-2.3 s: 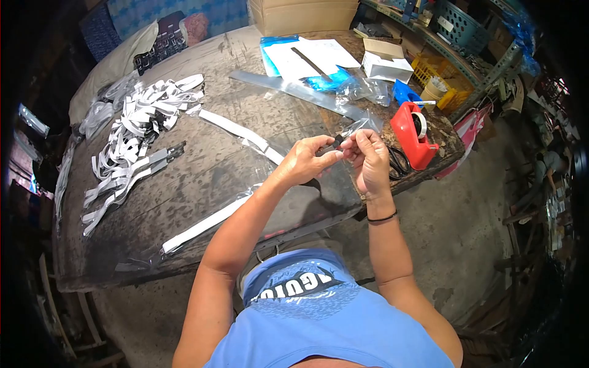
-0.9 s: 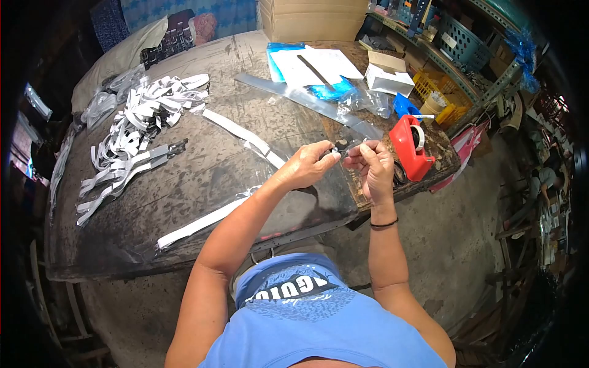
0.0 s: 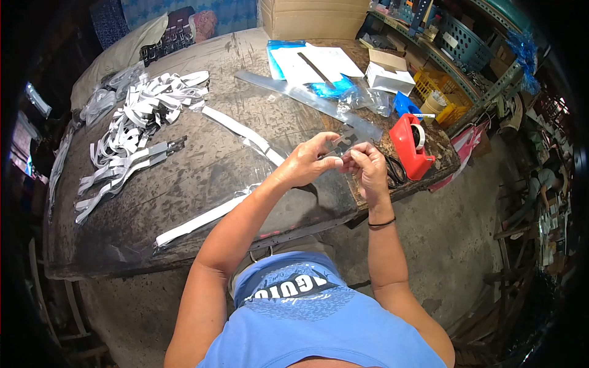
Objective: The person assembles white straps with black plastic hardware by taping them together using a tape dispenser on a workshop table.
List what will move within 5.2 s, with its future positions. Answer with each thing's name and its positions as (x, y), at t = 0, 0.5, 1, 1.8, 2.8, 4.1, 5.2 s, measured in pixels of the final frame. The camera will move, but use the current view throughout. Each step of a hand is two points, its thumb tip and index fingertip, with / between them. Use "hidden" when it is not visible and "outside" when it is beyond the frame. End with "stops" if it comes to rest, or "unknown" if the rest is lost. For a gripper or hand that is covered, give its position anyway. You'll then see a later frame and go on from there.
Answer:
clear plastic sleeve: (350, 142) (346, 151) (347, 147) (350, 143) (358, 138) (363, 128) (367, 136)
left hand: (340, 162)/(336, 141) (338, 166)/(335, 149) (338, 161)/(334, 145) (329, 159)/(340, 141) (327, 160)/(341, 139) (328, 152)/(334, 139) (325, 150)/(328, 142)
right hand: (355, 150)/(352, 151) (352, 150)/(348, 151) (342, 149)/(337, 154) (357, 138)/(346, 145) (363, 132)/(350, 145) (348, 144)/(347, 154) (345, 153)/(341, 148)

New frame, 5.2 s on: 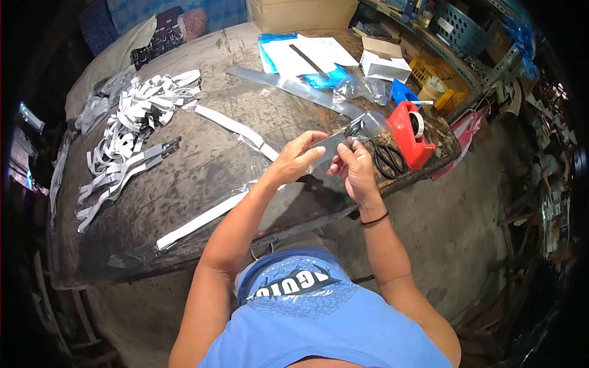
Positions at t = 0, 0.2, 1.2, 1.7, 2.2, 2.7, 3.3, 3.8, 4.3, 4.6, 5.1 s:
white Y-shaped suspender strap: (272, 155) (273, 155) (286, 166) (322, 176) (306, 173) (290, 171) stops
clear plastic sleeve: (363, 127) (355, 137) (349, 167) (346, 177) (330, 176) (320, 176) (312, 177) (317, 179) stops
left hand: (320, 144)/(323, 135) (324, 156)/(323, 155) (339, 167)/(337, 164) (312, 181)/(315, 169) (298, 170)/(294, 157) (284, 182)/(276, 172) (278, 184)/(270, 173) (267, 150)/(268, 136) (253, 145)/(246, 134) (263, 182)/(252, 178) (253, 172)/(243, 172)
right hand: (341, 145)/(337, 141) (340, 149)/(339, 147) (352, 166)/(355, 153) (354, 176)/(356, 176) (334, 175)/(337, 175) (314, 172)/(317, 172) (294, 172)/(298, 169) (298, 175)/(302, 172) (298, 170)/(301, 169) stops

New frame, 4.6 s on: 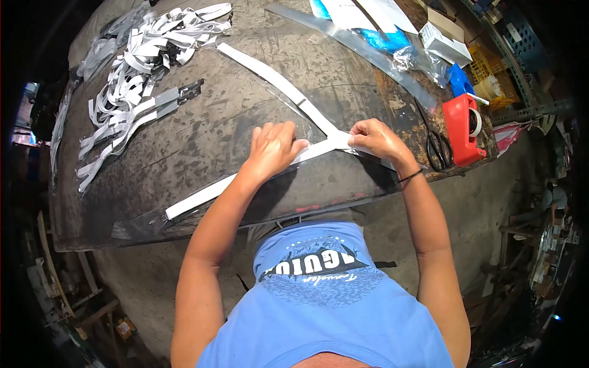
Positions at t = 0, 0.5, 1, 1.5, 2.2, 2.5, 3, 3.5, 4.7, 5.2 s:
clear plastic sleeve: (371, 155) (372, 156) (368, 157) (373, 155) (400, 161) (399, 161) (383, 155) (398, 163) stops
left hand: (306, 148)/(292, 140) (298, 136)/(284, 134) (241, 159)/(227, 167) (325, 154)/(320, 141) (324, 154)/(321, 142) (329, 156)/(338, 137) (334, 157)/(339, 140) (285, 144)/(278, 140) (323, 140)/(312, 139) (237, 73)/(236, 61)
right hand: (353, 142)/(355, 142) (353, 143)/(356, 143) (351, 144)/(353, 143) (353, 143)/(355, 141) (356, 160)/(359, 136) (345, 173)/(352, 145) (388, 184)/(403, 158) (353, 150)/(357, 144) stops

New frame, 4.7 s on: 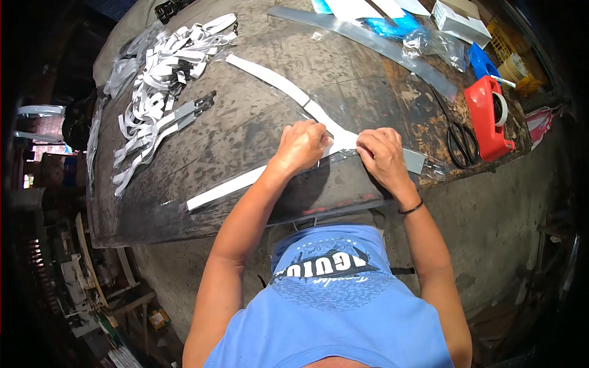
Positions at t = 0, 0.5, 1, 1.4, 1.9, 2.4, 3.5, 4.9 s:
clear plastic sleeve: (410, 161) (412, 161) (412, 160) (412, 160) (413, 161) (412, 161) (383, 147) (381, 148)
left hand: (329, 141)/(319, 140) (243, 82)/(241, 70) (232, 64)/(238, 55) (229, 46)/(237, 34) (322, 104)/(326, 103) (334, 115)/(334, 114) (332, 156)/(321, 134) (334, 142)/(330, 139)
right hand: (361, 149)/(363, 144) (361, 149)/(362, 143) (362, 149)/(361, 141) (362, 150)/(361, 140) (363, 149)/(363, 142) (363, 150)/(363, 143) (340, 121)/(350, 121) (345, 101)/(348, 113)

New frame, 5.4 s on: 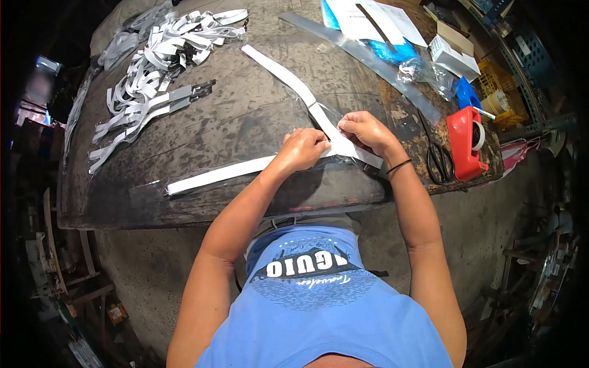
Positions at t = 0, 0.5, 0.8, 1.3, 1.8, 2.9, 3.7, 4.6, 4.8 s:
piece of clear tape: hidden hidden hidden hidden (480, 154) (483, 167) (399, 149) (399, 161) (391, 134)
left hand: (329, 145)/(322, 145) (329, 143)/(323, 146) (328, 147)/(321, 144) (336, 161)/(341, 143) (349, 183)/(346, 181) (350, 181)/(347, 179) (372, 178)/(373, 173) (339, 153)/(343, 136) (339, 143)/(345, 130)
right hand: (339, 125)/(340, 132) (343, 132)/(345, 140) (344, 137)/(350, 143) (434, 167)/(436, 163) (481, 158)/(479, 162) (485, 172)/(487, 168) (392, 187)/(402, 149) (394, 164)/(398, 154) (378, 161)/(394, 133)

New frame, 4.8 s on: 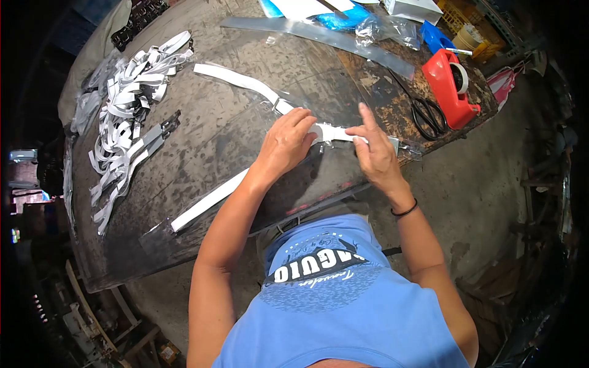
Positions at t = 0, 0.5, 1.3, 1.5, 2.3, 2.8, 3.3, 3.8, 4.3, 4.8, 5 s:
clear plastic sleeve: (355, 136) (387, 144) (387, 146) (389, 146) (382, 142) stops
piece of clear tape: (362, 106) (343, 110) (342, 104) (343, 102) (333, 117) stops
left hand: (313, 133)/(314, 117) (296, 137)/(290, 130) (298, 137)/(293, 134) (315, 156)/(316, 140) (315, 134)/(316, 126) (263, 90)/(261, 76) (307, 123)/(310, 106) (318, 131)/(319, 118) (317, 134)/(318, 130) (322, 138)/(320, 136) (322, 138)/(321, 136)
right hand: (359, 138)/(365, 104) (349, 142)/(345, 109) (347, 136)/(344, 104) (347, 134)/(344, 101) (346, 148)/(332, 116) (347, 148)/(334, 116) stops

